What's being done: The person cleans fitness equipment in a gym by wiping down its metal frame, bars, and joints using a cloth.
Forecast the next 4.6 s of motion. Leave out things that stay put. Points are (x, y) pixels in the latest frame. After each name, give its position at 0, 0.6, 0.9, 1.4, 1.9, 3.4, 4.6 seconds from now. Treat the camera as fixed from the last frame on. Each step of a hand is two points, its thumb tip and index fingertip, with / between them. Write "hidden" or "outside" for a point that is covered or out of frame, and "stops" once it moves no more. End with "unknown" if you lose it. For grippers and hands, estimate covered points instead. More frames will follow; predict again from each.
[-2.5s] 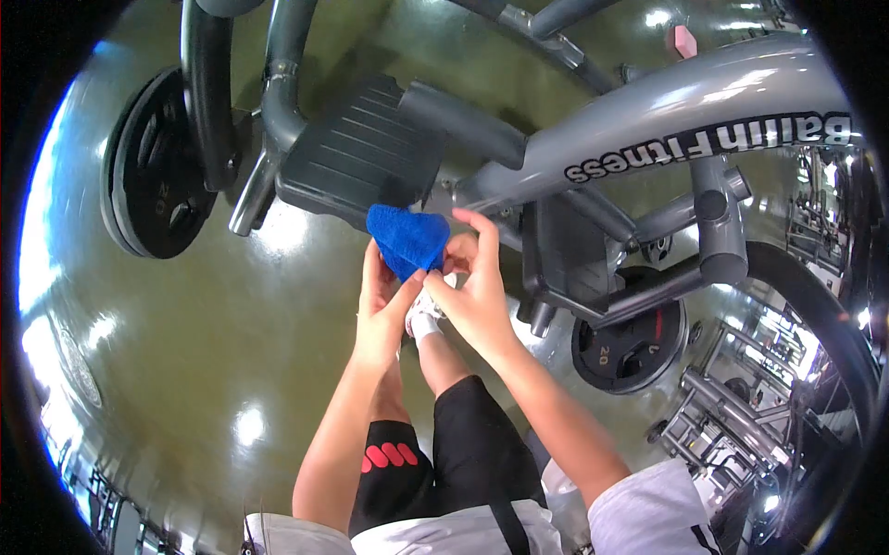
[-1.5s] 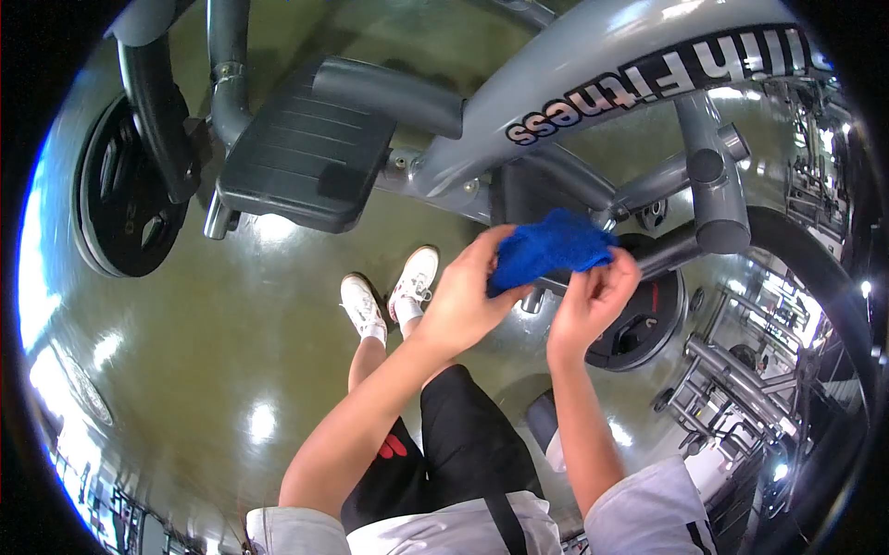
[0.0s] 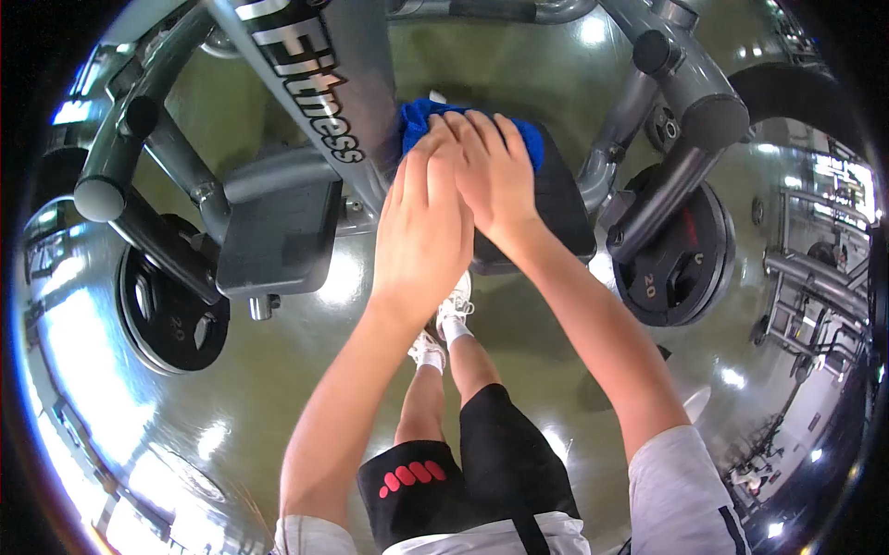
blue cleaning cloth: (469, 132) (515, 167) (494, 132) (481, 151) (461, 150) (380, 384) outside
left hand: (450, 194)/(454, 150) (467, 174)/(456, 137) (464, 164)/(461, 132) (443, 278)/(434, 222) (461, 284)/(450, 245) (368, 369)/(393, 365) outside
right hand: (453, 157)/(449, 121) (496, 179)/(497, 156) (497, 178)/(490, 137) (477, 181)/(474, 123) (422, 170)/(445, 161) (373, 375)/(332, 368) outside

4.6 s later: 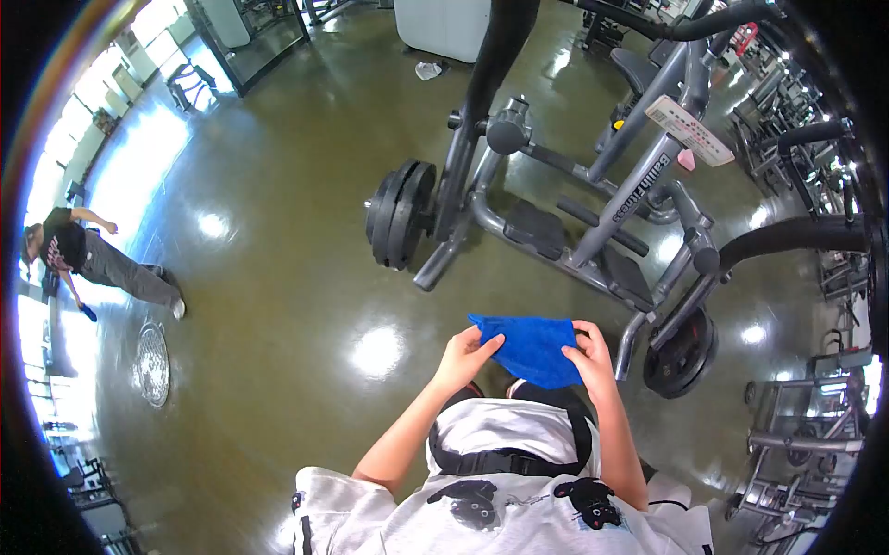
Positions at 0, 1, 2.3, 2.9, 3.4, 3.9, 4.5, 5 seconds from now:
blue cleaning cloth: (532, 348) (330, 336) (234, 427) (244, 418) (265, 421) (222, 439) (323, 476) (368, 388)
left hand: (500, 339)/(502, 335) (315, 316)/(314, 318) (199, 418)/(206, 425) (207, 402)/(216, 404) (207, 398)/(214, 392) (223, 433)/(224, 412) (298, 453)/(303, 445) (369, 351)/(365, 350)
right hand: (563, 348)/(570, 323) (362, 358)/(371, 339) (280, 431)/(280, 420) (293, 428)/(291, 418) (287, 420)/(282, 404) (223, 440)/(216, 430) (349, 504)/(348, 495) (385, 415)/(392, 410)

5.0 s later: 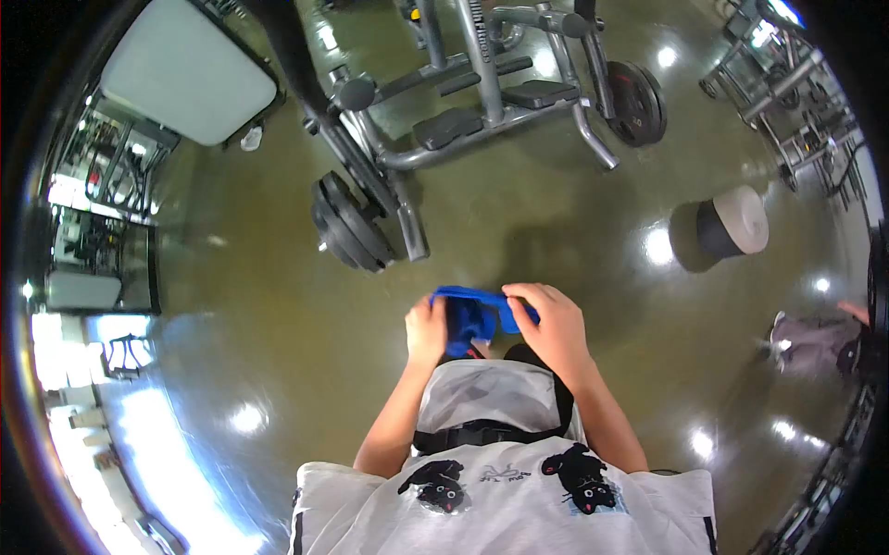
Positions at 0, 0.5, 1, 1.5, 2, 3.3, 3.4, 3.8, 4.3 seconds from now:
blue cleaning cloth: (475, 315) (476, 213) (586, 154) (621, 119) (583, 102) (459, 83) (459, 84) (463, 86) (435, 101)
left hand: (444, 297)/(439, 304) (470, 207)/(476, 208) (606, 189)/(616, 163) (626, 163)/(632, 147) (572, 108)/(584, 100) (470, 93)/(461, 72) (472, 92)/(462, 73) (472, 89)/(465, 81) (433, 108)/(428, 95)
right hand: (511, 305)/(511, 294) (497, 237)/(489, 242) (603, 154)/(579, 151) (633, 116)/(613, 108) (596, 106)/(583, 93) (515, 107)/(509, 109) (508, 106)/(502, 108) (502, 112)/(497, 113) (509, 112)/(506, 113)

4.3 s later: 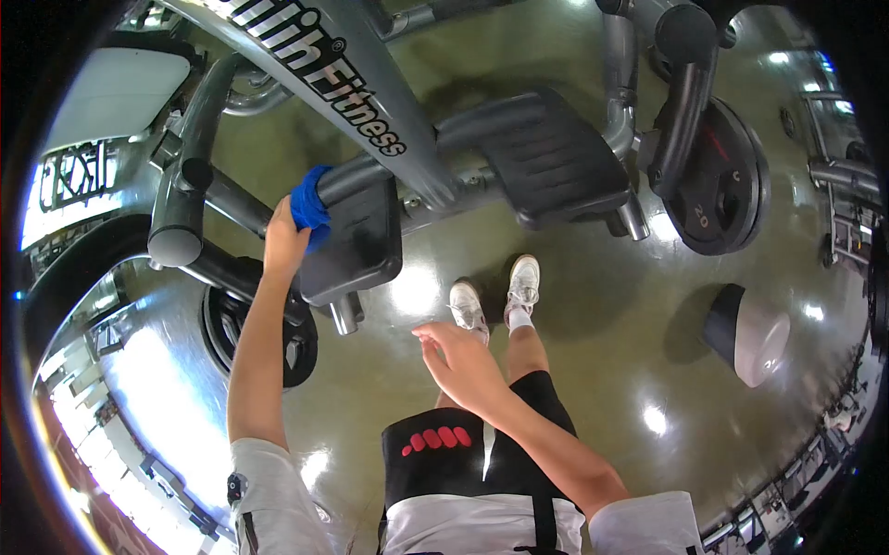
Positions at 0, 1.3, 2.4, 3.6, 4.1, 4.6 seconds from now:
blue cleaning cloth: (310, 204) (260, 304) (283, 314) (296, 299) (380, 282) (478, 276)
left hand: (308, 224)/(294, 194) (254, 297)/(262, 302) (297, 318)/(308, 315) (318, 297)/(316, 294) (410, 297)/(403, 293) (473, 288)/(483, 290)
right hand: (428, 345)/(423, 331) (418, 328)/(414, 317) (430, 308)/(424, 302) (468, 300)/(461, 296) (470, 307)/(464, 302) (491, 306)/(499, 269)

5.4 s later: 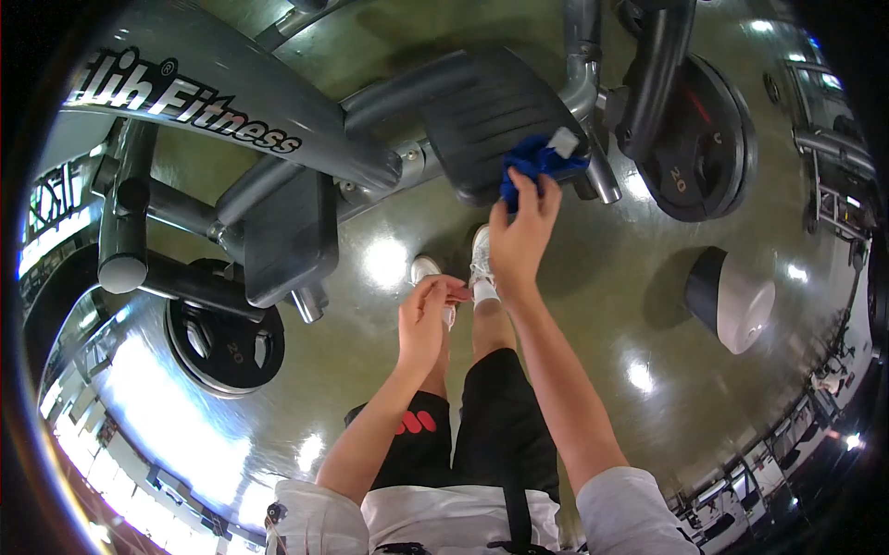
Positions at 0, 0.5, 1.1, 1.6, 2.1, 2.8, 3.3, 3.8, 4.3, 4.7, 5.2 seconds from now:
blue cleaning cloth: (538, 164) (464, 233) (468, 189) (440, 307) (422, 259) (447, 183) (350, 276) (446, 349) (424, 398) (371, 357) (287, 273)
left hand: (442, 282)/(460, 284) (419, 281)/(437, 287) (394, 286)/(413, 294) (429, 293)/(414, 280) (410, 251)/(415, 252) (378, 291)/(394, 288) (353, 342)/(365, 332) (430, 359)/(427, 348) (417, 406)/(419, 398) (356, 375)/(359, 376) (254, 279)/(249, 280)
right hand: (506, 202)/(516, 173) (477, 254)/(479, 228) (458, 226)/(461, 207) (451, 316)/(450, 299) (435, 282)/(440, 259) (447, 180)/(461, 175) (355, 275)/(351, 262) (463, 366)/(448, 349) (438, 384)/(427, 374) (391, 340)/(385, 334) (328, 272)/(320, 268)

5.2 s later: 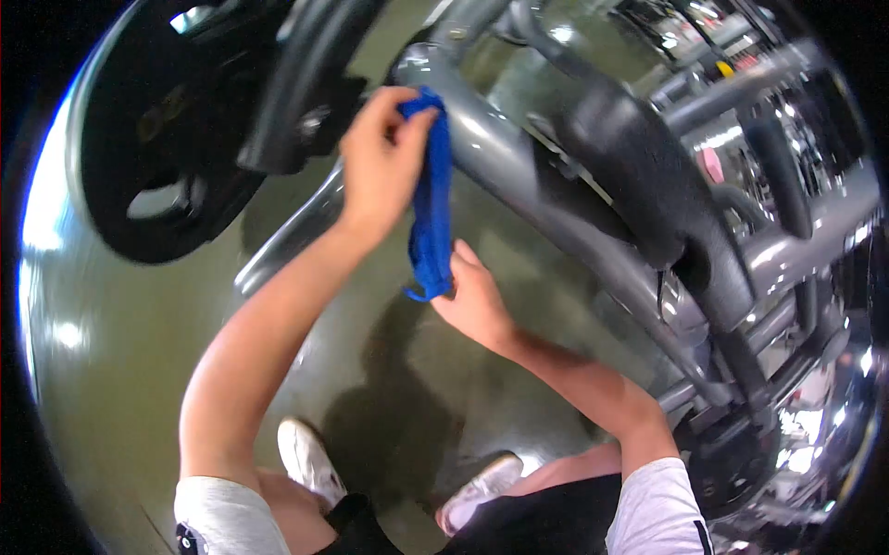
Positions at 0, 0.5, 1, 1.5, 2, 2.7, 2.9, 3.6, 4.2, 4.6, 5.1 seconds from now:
blue cleaning cloth: (431, 201) (488, 255) (511, 340) (587, 282) (601, 232) (604, 230) (583, 249) (594, 225) (593, 219) (599, 239) (589, 300)
left hand: (426, 118)/(413, 107) (445, 87)/(428, 80) (462, 354)/(485, 307) (515, 265)/(514, 259) (513, 246)/(508, 243) (508, 256)/(506, 260) (507, 249)/(504, 255) (523, 237)/(518, 245) (532, 195)/(541, 248) (501, 207)/(513, 254) (478, 222)/(489, 271)
right hand: (433, 288)/(436, 270) (518, 289)/(508, 272) (574, 373)/(584, 299) (555, 315)/(553, 299) (560, 215)/(571, 207) (557, 204)/(580, 189) (541, 267)/(557, 240) (568, 186)/(576, 184) (575, 173)/(579, 169) (563, 223)/(586, 198) (594, 324)/(592, 281)

